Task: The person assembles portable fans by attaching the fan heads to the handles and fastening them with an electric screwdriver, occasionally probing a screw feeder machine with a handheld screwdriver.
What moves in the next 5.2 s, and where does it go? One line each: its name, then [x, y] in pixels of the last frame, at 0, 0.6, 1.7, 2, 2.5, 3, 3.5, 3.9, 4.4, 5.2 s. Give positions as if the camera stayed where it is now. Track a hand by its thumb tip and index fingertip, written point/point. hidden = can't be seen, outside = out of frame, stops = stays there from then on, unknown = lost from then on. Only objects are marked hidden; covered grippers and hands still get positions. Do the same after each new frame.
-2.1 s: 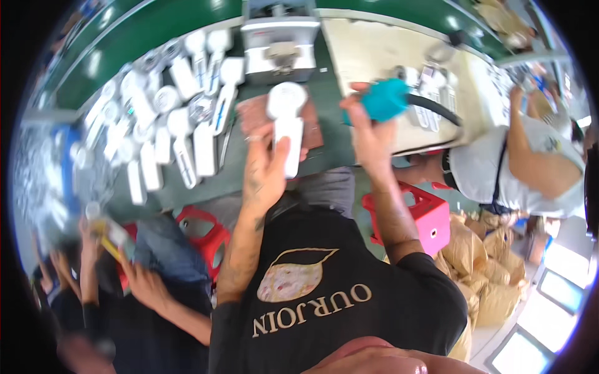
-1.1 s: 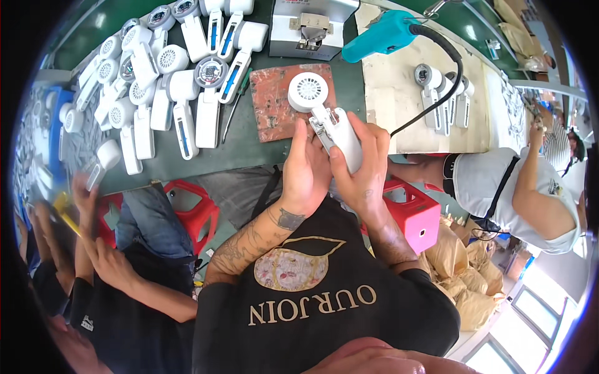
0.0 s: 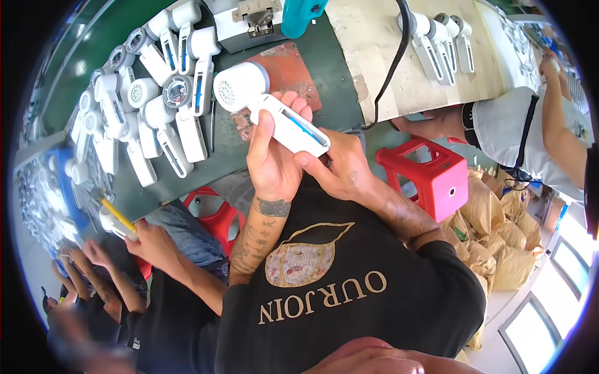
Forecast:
teal electric screwdriver: [301, 13] [301, 13] outside outside outside outside outside outside [365, 12] [386, 38]
white portable fan: [269, 110] [259, 88] [300, 71] [290, 76] [294, 72] [294, 74] [295, 72] [294, 74] [294, 72] [301, 94]
left hand: [258, 114]/[276, 92] [276, 109]/[265, 92] [304, 81]/[291, 63] [307, 81]/[291, 61] [306, 81]/[290, 59] [305, 82]/[289, 60] [300, 79]/[286, 59] [294, 78]/[285, 62] [293, 80]/[291, 58] [297, 100]/[293, 76]
right hand: [295, 161]/[305, 141] [317, 103]/[342, 67] outside outside outside outside/[295, 13] outside outside [329, 9]/[310, 14] [365, 39]/[334, 38]

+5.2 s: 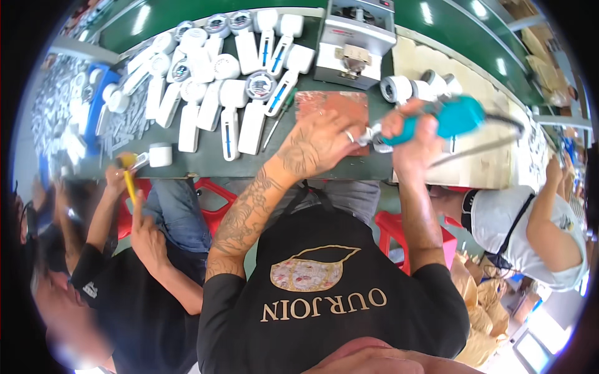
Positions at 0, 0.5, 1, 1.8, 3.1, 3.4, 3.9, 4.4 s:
teal electric screwdriver: [438, 122] [461, 176] [460, 180] [409, 34] [418, 76] [413, 38] [426, 60] [424, 95]
white portable fan: [358, 137] [222, 50] stops
white portable fan: [401, 96] [401, 96] [385, 108] [356, 121] stops
left hand: [352, 141]/[357, 121] [375, 110]/[371, 86] [371, 137]/[387, 113] [359, 130]/[355, 108] [359, 129]/[352, 104] [355, 124]/[351, 105] stops
right hand: [427, 119]/[402, 106] [465, 186]/[435, 154] [459, 190]/[432, 155] [381, 25]/[365, 23] [392, 67]/[385, 81] [385, 28]/[373, 30] [396, 48]/[378, 51] [402, 86]/[387, 86]

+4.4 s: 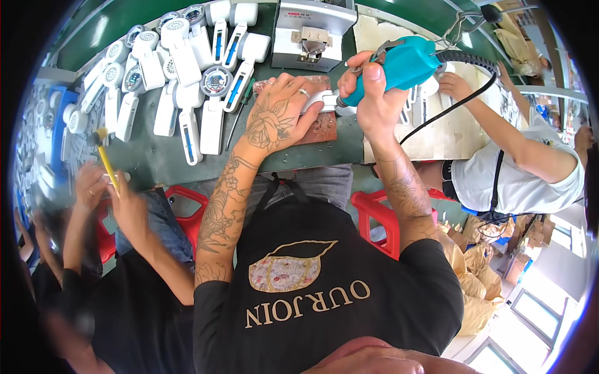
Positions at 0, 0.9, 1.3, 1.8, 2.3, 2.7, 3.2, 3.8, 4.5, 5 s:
teal electric screwdriver: [393, 69] [438, 142] [438, 150] [449, 165] [457, 150] [398, 30] [358, 10] [381, 45] [389, 18] [356, 9]
white portable fan: [323, 102] [156, 73] [182, 48] stops
white portable fan: [393, 84] [393, 84] [393, 84] [388, 76] [340, 90] [324, 100] [321, 99] [318, 96] [317, 97] [321, 101]
left hand: [319, 107]/[320, 88] [174, 86]/[157, 75] [375, 93]/[354, 81] [379, 98]/[366, 77] [331, 102]/[326, 86] [316, 101]/[314, 87] [325, 110]/[321, 86] [322, 108]/[315, 87] [313, 115]/[315, 84] [314, 117]/[323, 85]
right hand: [370, 61]/[353, 64] [451, 148]/[407, 117] [441, 162]/[405, 129] [451, 177]/[419, 138] [463, 170]/[421, 115] [375, 19]/[352, 15] [328, 4]/[318, 12] [357, 38]/[344, 43] [354, 5]/[342, 11] [325, 5]/[322, 11]

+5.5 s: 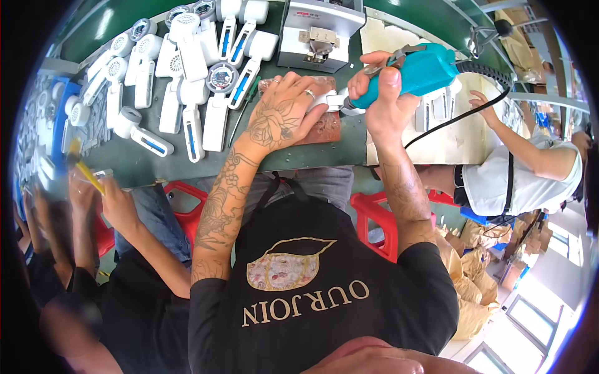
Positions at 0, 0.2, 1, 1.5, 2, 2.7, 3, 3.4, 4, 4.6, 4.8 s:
teal electric screwdriver: [408, 75] [402, 76] [446, 154] [433, 165] [424, 153] [428, 76] [419, 66] [409, 69] [419, 94] [407, 88] [406, 88]
white portable fan: [328, 102] [329, 102] [217, 91] [155, 101] stops
white portable fan: [408, 80] [408, 80] [408, 80] [414, 79] [387, 81] [332, 114] [331, 112] [333, 111] [326, 114] stops
left hand: [324, 108]/[326, 88] [325, 109]/[328, 90] [230, 102]/[213, 86] [410, 98]/[388, 74] [385, 95]/[379, 78] [332, 120]/[328, 102] [331, 121]/[323, 108] [329, 120]/[324, 107] [329, 121]/[321, 106] [331, 121]/[318, 110] [332, 120]/[323, 107]
right hand: [384, 65]/[365, 59] [381, 71]/[361, 66] [457, 167]/[417, 123] [419, 173]/[410, 135] [415, 155]/[407, 130] [427, 80]/[380, 54] [404, 53]/[389, 52] [393, 58]/[388, 53] [420, 101]/[372, 65] [390, 85]/[357, 67] [385, 85]/[356, 63]

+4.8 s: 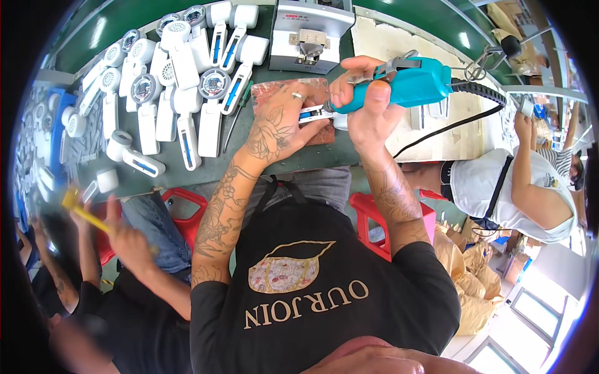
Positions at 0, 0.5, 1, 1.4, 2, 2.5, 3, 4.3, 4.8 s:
teal electric screwdriver: [397, 87] [397, 89] [399, 85] [419, 87] [358, 11] [394, 54] [384, 60] [401, 78] [389, 86]
left hand: [324, 122]/[315, 109] [323, 121]/[312, 109] [324, 124]/[313, 113] [321, 121]/[315, 108] [325, 117]/[321, 91] [323, 117]/[319, 93] [323, 118]/[314, 92] stops
right hand: [375, 85]/[345, 64] [378, 93]/[344, 66] [376, 92]/[343, 66] [417, 95]/[366, 67] [325, 6]/[317, 15] [371, 43]/[351, 44] [360, 51]/[347, 64] [382, 71]/[354, 67] [366, 81]/[349, 84]

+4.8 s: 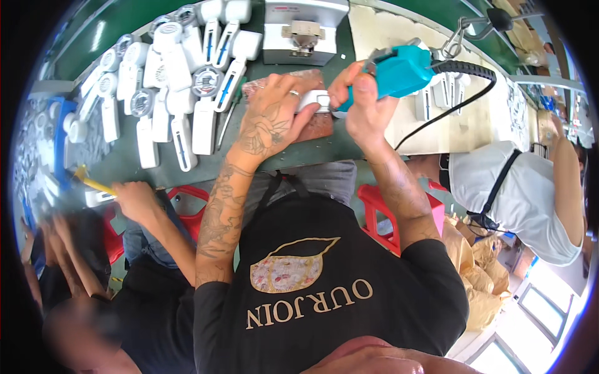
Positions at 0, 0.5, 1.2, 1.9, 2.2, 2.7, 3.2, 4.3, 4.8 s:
teal electric screwdriver: [389, 77] [417, 152] [423, 160] outside [347, 2] [375, 39] [375, 29] [386, 62] [389, 67]
white portable fan: [316, 101] [223, 95] [123, 108] stops
white portable fan: [416, 65] [416, 65] [406, 59] [320, 99] [315, 95] [319, 96] [319, 96] [319, 97] [312, 109]
left hand: [316, 108]/[312, 89] [174, 84]/[156, 78] [402, 68]/[395, 54] [322, 110]/[317, 88] [319, 107]/[310, 85] [322, 109]/[312, 88] [321, 107]/[309, 86] [316, 105]/[312, 87] [313, 116]/[317, 95]
right hand: [362, 73]/[347, 75] [400, 162]/[385, 123] [400, 163]/[399, 135] outside [319, 1]/[311, 15] [352, 34]/[341, 45] [344, 21]/[332, 31] [365, 58]/[346, 59] [376, 68]/[355, 71]

